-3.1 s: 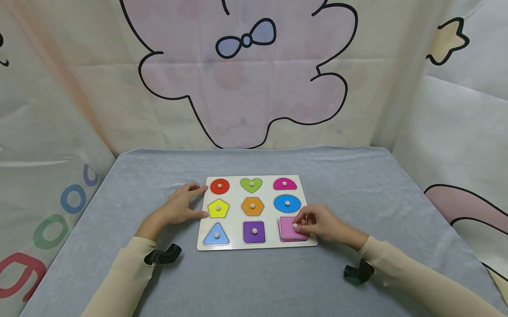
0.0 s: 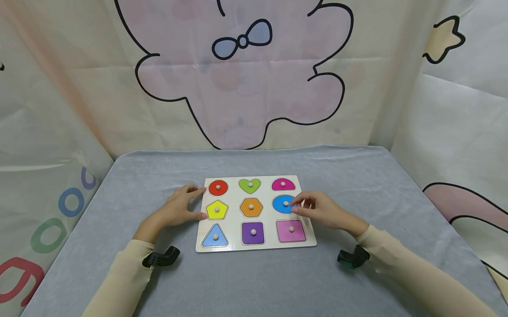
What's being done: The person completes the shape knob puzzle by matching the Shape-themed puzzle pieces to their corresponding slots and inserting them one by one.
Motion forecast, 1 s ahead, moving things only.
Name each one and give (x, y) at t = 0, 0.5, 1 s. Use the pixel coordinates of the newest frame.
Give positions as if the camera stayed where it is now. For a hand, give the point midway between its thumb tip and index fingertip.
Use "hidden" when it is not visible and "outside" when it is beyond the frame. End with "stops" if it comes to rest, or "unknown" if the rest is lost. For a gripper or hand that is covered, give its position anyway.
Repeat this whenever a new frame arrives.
right hand: (295, 211) (288, 199) (285, 186)

